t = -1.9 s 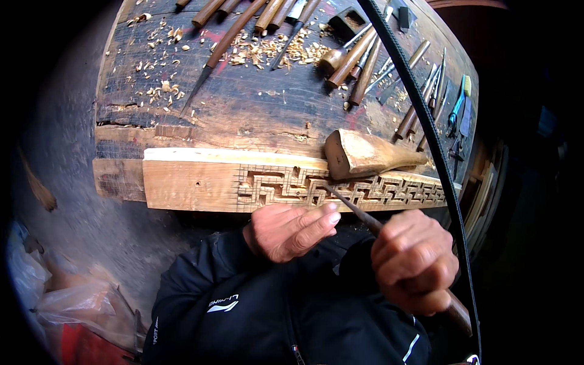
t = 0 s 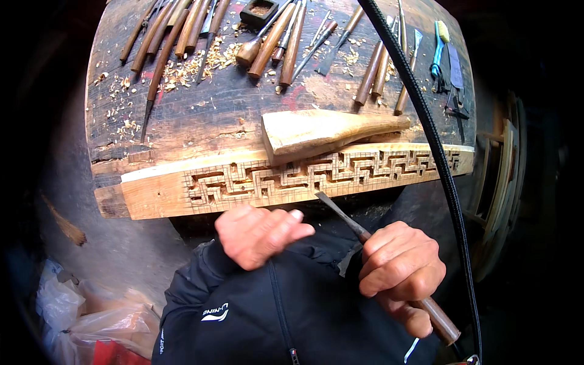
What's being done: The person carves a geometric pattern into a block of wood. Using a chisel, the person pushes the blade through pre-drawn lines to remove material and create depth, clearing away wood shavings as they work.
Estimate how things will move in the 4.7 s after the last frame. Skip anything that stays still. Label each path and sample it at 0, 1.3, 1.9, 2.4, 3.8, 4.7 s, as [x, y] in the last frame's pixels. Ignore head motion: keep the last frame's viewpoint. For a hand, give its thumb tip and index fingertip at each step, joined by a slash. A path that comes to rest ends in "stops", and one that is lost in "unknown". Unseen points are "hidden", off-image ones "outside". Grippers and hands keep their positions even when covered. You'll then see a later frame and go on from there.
wooden-handled flat chisel: [379, 251] [344, 222] [343, 224] [331, 221] [337, 253] [356, 252]
left hand: [305, 231]/[299, 212] [321, 229]/[317, 198] [312, 226]/[321, 199] [313, 226]/[311, 198] [312, 219]/[323, 197] [317, 214]/[329, 199]
right hand: [422, 336]/[391, 294] [381, 292]/[350, 270] [376, 303]/[352, 276] [326, 283]/[332, 263] [329, 358]/[342, 304] [425, 335]/[368, 297]

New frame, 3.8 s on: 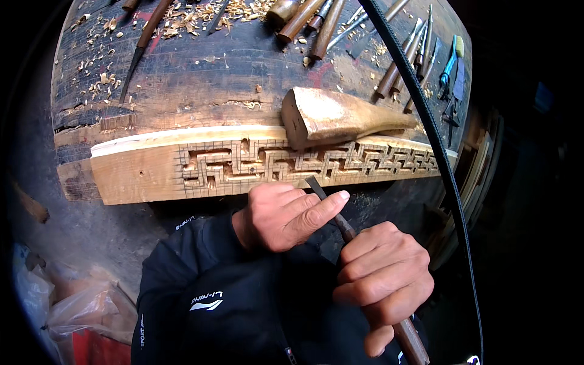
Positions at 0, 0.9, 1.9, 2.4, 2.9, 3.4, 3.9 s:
wooden-handled flat chisel: [361, 252] [371, 249] [367, 233] [394, 270] [403, 266] [426, 257] [418, 228]
club-shaped wooden mallet: [339, 118] [339, 118] [339, 118] [339, 118] [357, 110] [210, 24] [201, 63]
left hand: [319, 208]/[342, 190] [322, 202]/[342, 191] [324, 193]/[336, 173] [311, 146]/[319, 103] [312, 145]/[324, 73] [212, 68]/[162, 28] [263, 135]/[250, 102]
right hand: [376, 354]/[369, 301] [433, 324]/[384, 292] [434, 300]/[377, 261] [423, 339]/[391, 302] [423, 323]/[393, 290] [445, 321]/[435, 290] [468, 301]/[434, 272]

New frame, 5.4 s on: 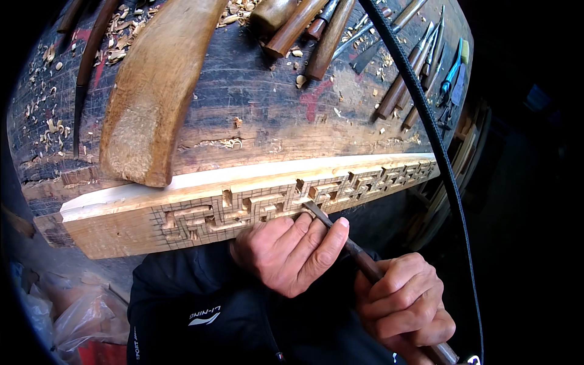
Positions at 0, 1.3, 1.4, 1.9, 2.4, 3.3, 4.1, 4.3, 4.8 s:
wooden-handled flat chisel: [372, 271] [366, 272] [366, 272] [367, 264] [353, 271] [378, 266] [361, 271] [350, 270] [371, 275]
right hand: outside/[403, 331] outside/[393, 333] [404, 359]/[394, 335] [387, 341]/[398, 329] [364, 352]/[359, 330] [418, 348]/[404, 326] outside/[377, 331] [354, 342]/[362, 325] [403, 348]/[395, 327]

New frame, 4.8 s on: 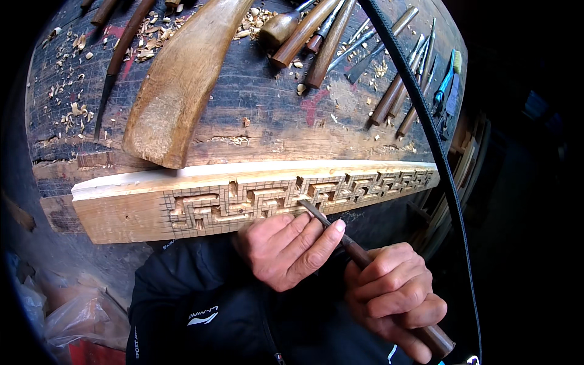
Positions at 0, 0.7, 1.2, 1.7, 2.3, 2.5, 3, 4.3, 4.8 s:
wooden-handled flat chisel: [367, 265] [344, 265] [367, 275] [379, 269] [401, 273] [400, 277] [378, 276] [388, 255] [388, 254]
left hand: [319, 239]/[335, 223] [321, 232]/[322, 223] [316, 245]/[338, 234] [308, 243]/[338, 235] [325, 245]/[326, 236] [319, 243]/[325, 236] [317, 246]/[334, 239] [337, 236]/[357, 220] [338, 233]/[354, 219]
right hand: [403, 335]/[394, 316] [333, 332]/[357, 320] outside/[378, 316] [416, 359]/[399, 305] outside/[403, 318] [402, 360]/[402, 315] [388, 345]/[380, 309] [416, 303]/[409, 297] [425, 300]/[405, 295]

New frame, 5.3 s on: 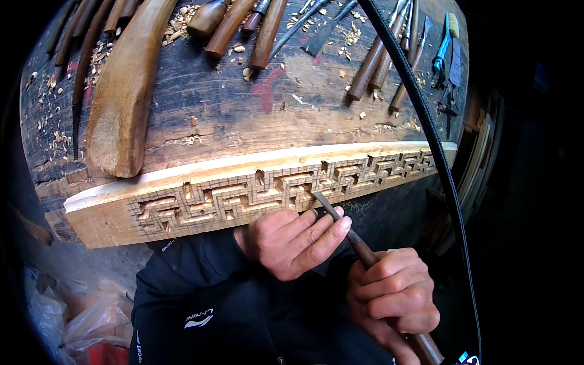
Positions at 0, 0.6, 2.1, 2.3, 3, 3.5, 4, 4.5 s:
wooden-handled flat chisel: [372, 265] [377, 261] [370, 259] [369, 260] [375, 264] [366, 267] [369, 264] [397, 245]
left hand: [325, 236]/[343, 220] [327, 237]/[339, 223] [324, 235]/[336, 223] [324, 236]/[334, 225] [323, 238]/[338, 228] [323, 238]/[333, 231] [322, 236]/[343, 225] [338, 220]/[355, 194]
right hand: [364, 311]/[388, 317] [392, 316]/[400, 312] [389, 327]/[387, 309] [368, 329]/[374, 310] outside/[389, 316] [387, 346]/[373, 317] [355, 331]/[381, 323] [457, 344]/[421, 294]

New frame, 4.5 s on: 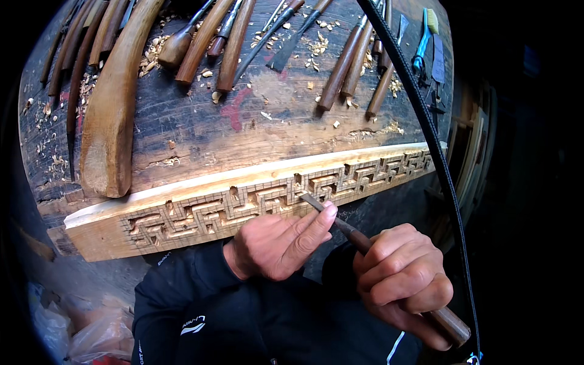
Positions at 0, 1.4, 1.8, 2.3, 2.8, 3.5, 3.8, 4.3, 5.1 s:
wooden-handled flat chisel: [375, 253] [368, 258] [357, 254] [355, 260] [378, 292] [394, 230] [398, 223] [395, 225] [392, 245]
left hand: [321, 230]/[332, 204] [312, 233]/[326, 212] [314, 232]/[322, 209] [307, 239]/[322, 217] [296, 237]/[315, 225] [342, 230]/[357, 203] [346, 227]/[362, 200] [345, 228]/[357, 199] [344, 229]/[364, 209]
right hand: [443, 353]/[400, 303] [423, 362]/[381, 306] [401, 364]/[364, 301] [360, 322]/[362, 307] outside [482, 285]/[428, 274] [491, 273]/[440, 263] [489, 281]/[434, 267] [455, 321]/[413, 296]

